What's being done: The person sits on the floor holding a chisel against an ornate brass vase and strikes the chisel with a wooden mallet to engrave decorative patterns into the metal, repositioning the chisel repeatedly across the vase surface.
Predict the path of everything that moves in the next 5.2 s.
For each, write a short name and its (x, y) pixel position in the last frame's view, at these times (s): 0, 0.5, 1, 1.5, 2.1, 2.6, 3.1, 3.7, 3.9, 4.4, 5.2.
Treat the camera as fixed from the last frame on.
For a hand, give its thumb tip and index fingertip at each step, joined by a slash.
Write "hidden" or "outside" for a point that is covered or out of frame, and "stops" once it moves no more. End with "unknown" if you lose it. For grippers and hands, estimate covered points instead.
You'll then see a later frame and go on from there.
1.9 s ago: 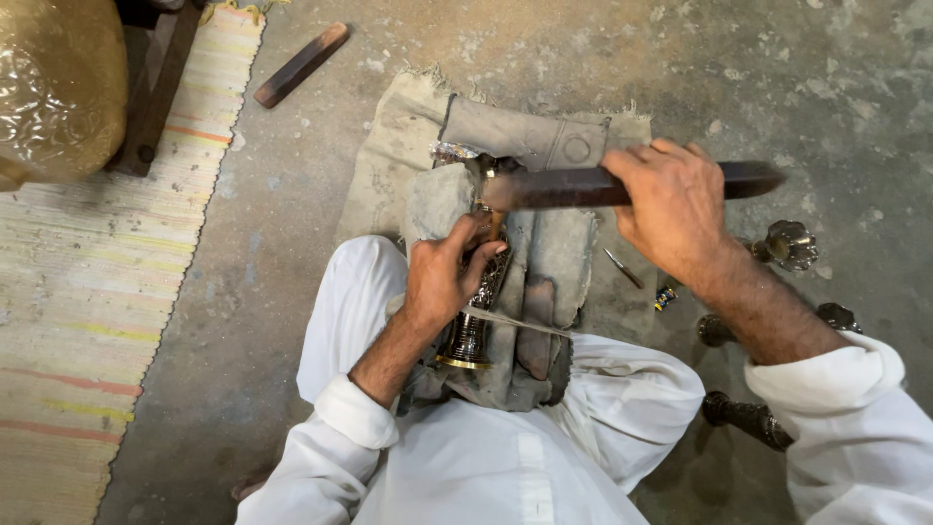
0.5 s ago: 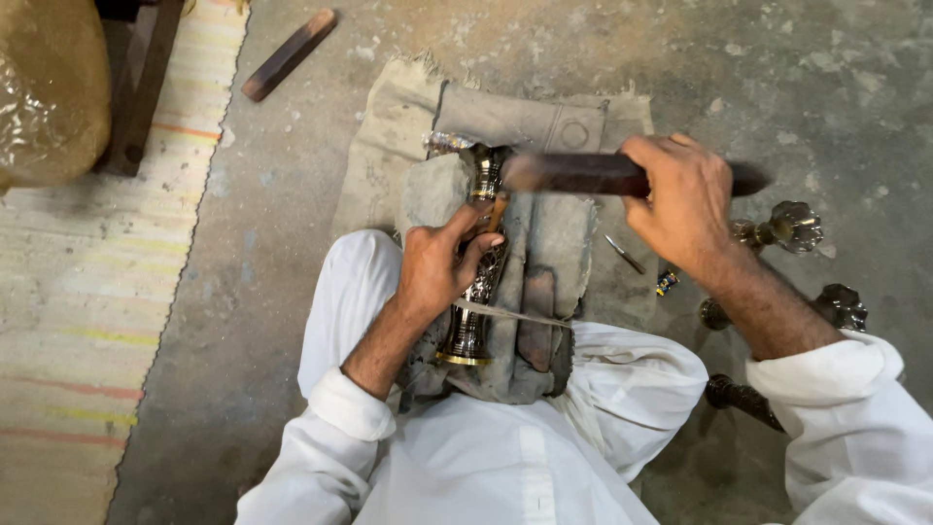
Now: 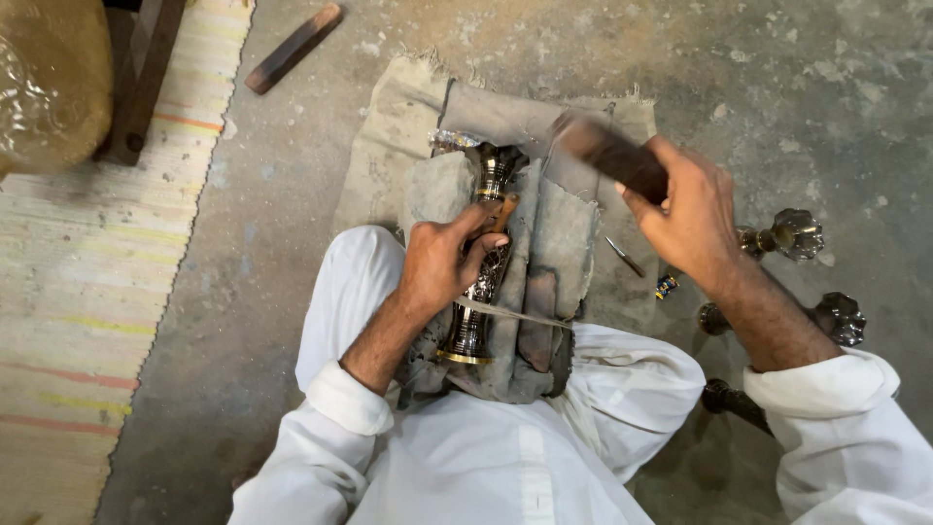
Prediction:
long dark wooden mallet stick: (641, 172) (656, 163) (649, 185) (653, 194) (640, 167) (623, 271) (602, 305) (634, 219) (642, 224) (634, 216) (647, 223)
small chisel with orange-brown handle: (496, 225) (496, 227) (502, 226) (495, 229) (493, 226) (418, 225) (503, 221) stops
left hand: (501, 238)/(495, 202) (500, 241)/(495, 204) (507, 240)/(502, 203) (502, 243)/(496, 205) (503, 242)/(493, 202) (431, 238)/(420, 212) (507, 240)/(507, 201) (508, 242)/(504, 209) stops
right hand: (633, 194)/(644, 168) (636, 187)/(652, 163) (649, 202)/(643, 175) (645, 202)/(639, 177) (640, 196)/(641, 164) (591, 292)/(599, 288) (572, 319)/(579, 310) (633, 232)/(638, 209) (629, 235)/(634, 208) (625, 230)/(636, 210) (637, 229)/(639, 206)

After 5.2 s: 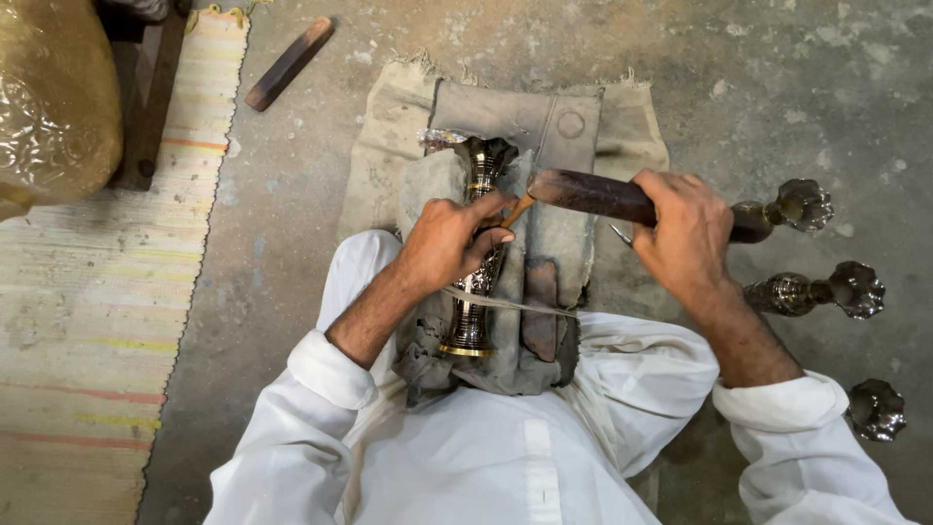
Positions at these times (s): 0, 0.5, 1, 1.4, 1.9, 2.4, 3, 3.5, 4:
long dark wooden mallet stick: (649, 206) (639, 208) (630, 197) (638, 186) (642, 202) (640, 192) (640, 226) (580, 321) (624, 292)
small chisel with orange-brown handle: (506, 222) (493, 222) (500, 228) (504, 226) (503, 228) (506, 227) (466, 193) (517, 239) (525, 241)
left hand: (511, 235)/(508, 203) (499, 238)/(493, 199) (505, 244)/(498, 209) (509, 243)/(503, 209) (509, 242)/(503, 209) (511, 242)/(507, 209) (479, 210)/(470, 183) (514, 258)/(532, 226) (522, 262)/(541, 229)
right hand: (640, 213)/(639, 190) (631, 230)/(639, 204) (629, 209)/(631, 188) (626, 203)/(632, 179) (631, 204)/(630, 189) (628, 211)/(642, 186) (628, 247)/(640, 228) (554, 334)/(559, 312) (606, 301)/(632, 282)

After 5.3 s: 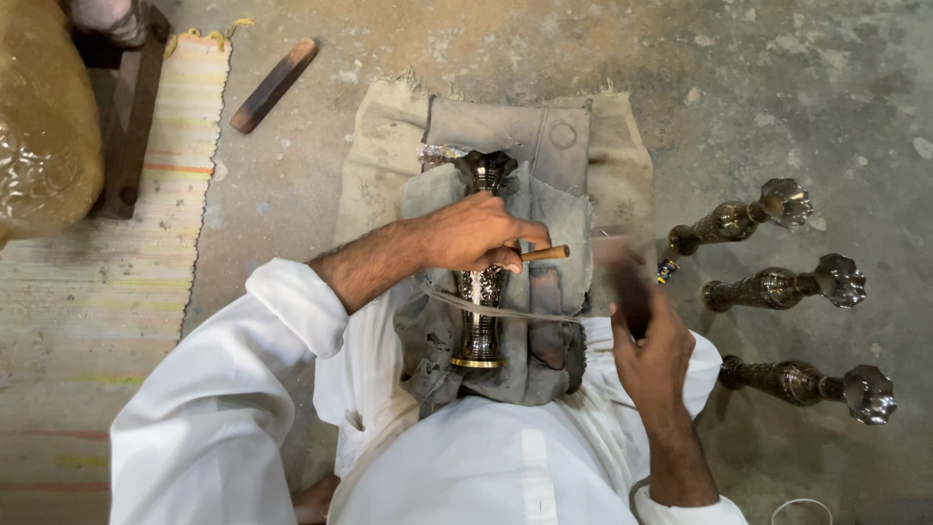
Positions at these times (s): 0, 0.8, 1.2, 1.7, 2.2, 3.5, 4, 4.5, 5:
long dark wooden mallet stick: (634, 302) (630, 303) (629, 301) (608, 300) (620, 292) (618, 300) (646, 300) (616, 332) hidden
small chisel with orange-brown handle: (528, 257) (528, 251) (527, 252) (533, 249) (534, 249) (537, 249) (536, 249) (524, 236) hidden
left hand: (521, 274)/(542, 245) (522, 272)/(539, 242) (523, 269)/(540, 237) (524, 269)/(543, 235) (527, 267)/(547, 233) (528, 269)/(544, 242) (525, 268)/(545, 240) (519, 255)/(527, 228) (768, 487)/(822, 505)
right hand: (612, 307)/(638, 285) (608, 313)/(634, 293) (616, 314)/(628, 285) (580, 307)/(598, 298) (600, 301)/(620, 280) (596, 311)/(619, 295) (614, 296)/(637, 285) (582, 320)/(591, 308) (552, 333)/(557, 325)

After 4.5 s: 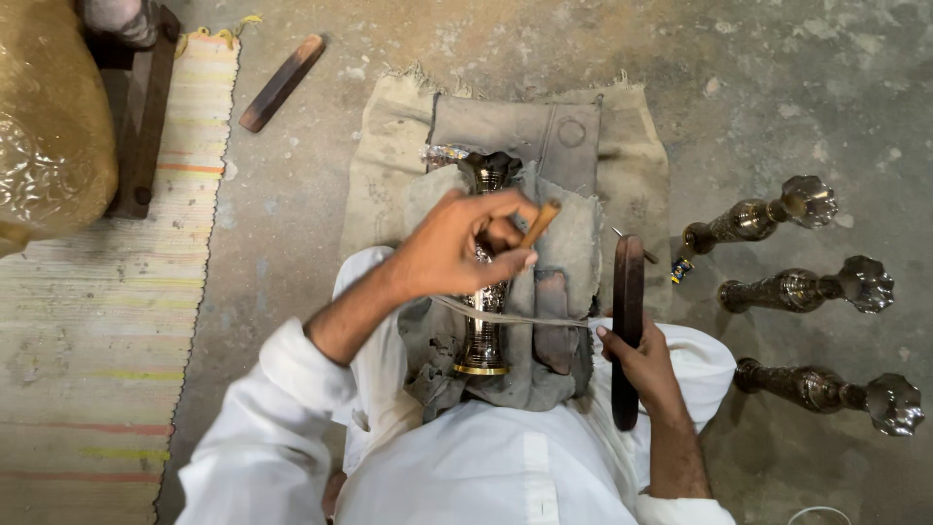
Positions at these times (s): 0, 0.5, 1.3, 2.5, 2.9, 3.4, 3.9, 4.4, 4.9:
long dark wooden mallet stick: (627, 332) hidden hidden (614, 268) (616, 291) (620, 345) (615, 355) (622, 351) (635, 331)
small chisel with orange-brown handle: (529, 238) hidden hidden hidden (426, 264) (437, 282) (451, 278) (464, 278) (515, 289)
thin grey cloth strap: (501, 318) (501, 318) (501, 318) (508, 284) (491, 281) (501, 292) stops
left hand: (524, 257)/(533, 230) (777, 507)/outside (666, 524)/outside (470, 277)/(467, 268) (424, 279)/(421, 252) (436, 277)/(431, 246) (454, 278)/(462, 264) (475, 293)/(474, 267) (521, 309)/(520, 268)
right hand: (591, 320)/(602, 308) (561, 333)/(566, 324) (562, 336)/(572, 326) (573, 281)/(591, 267) (574, 307)/(592, 282) (597, 327)/(598, 331) (597, 331)/(591, 338) (606, 327)/(601, 333) (621, 329)/(607, 314)

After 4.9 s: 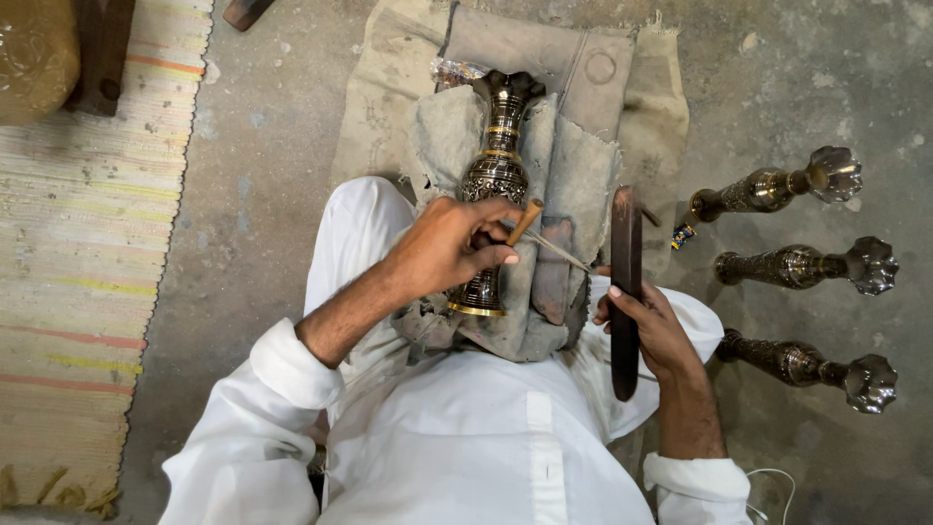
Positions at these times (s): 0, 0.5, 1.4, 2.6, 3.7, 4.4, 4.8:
long dark wooden mallet stick: (625, 293) (610, 268) (635, 227) (658, 233) (656, 244) stops
small chisel with orange-brown handle: (515, 236) (449, 187) (432, 185) (519, 232) (518, 235) (513, 233) (510, 229)
thin grey cloth strap: (534, 238) (519, 227) (514, 213) hidden hidden (508, 212) (508, 212)
left hand: (518, 258)/(522, 214) (459, 204)/(455, 166) (443, 197)/(437, 170) (519, 253)/(525, 215) (518, 252)/(528, 218) (515, 250)/(525, 212) (512, 246)/(517, 211)
right hand: (612, 289)/(600, 274) (573, 274)/(590, 259) (593, 230)/(609, 224) (640, 245)/(653, 211) (649, 253)/(656, 220) (653, 255)/(666, 222) (655, 259)/(651, 214)

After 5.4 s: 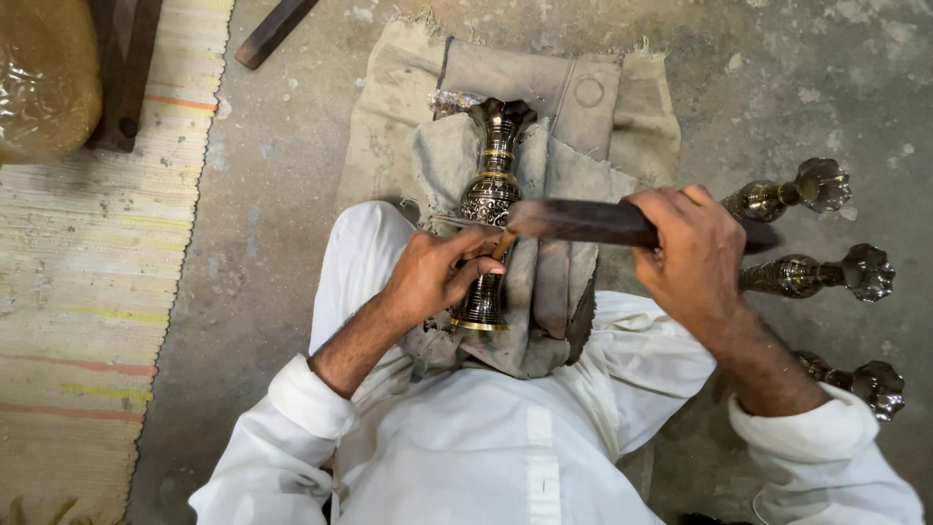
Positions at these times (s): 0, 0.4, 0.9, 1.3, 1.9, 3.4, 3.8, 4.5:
long dark wooden mallet stick: (644, 226) (645, 220) (648, 218) (658, 228) (682, 223) (624, 181) (635, 185) (637, 216)
left hand: (497, 268)/(499, 232) (499, 268)/(503, 234) (492, 268)/(503, 235) (496, 269)/(506, 238) (490, 258)/(494, 221) (478, 260)/(481, 231) (475, 257)/(481, 232) (492, 257)/(489, 220)
right hand: (639, 240)/(635, 205) (636, 230)/(633, 195) (647, 233)/(646, 194) (652, 240)/(650, 209) (663, 245)/(642, 209) (617, 194)/(613, 167) (636, 199)/(622, 167) (627, 233)/(623, 215)

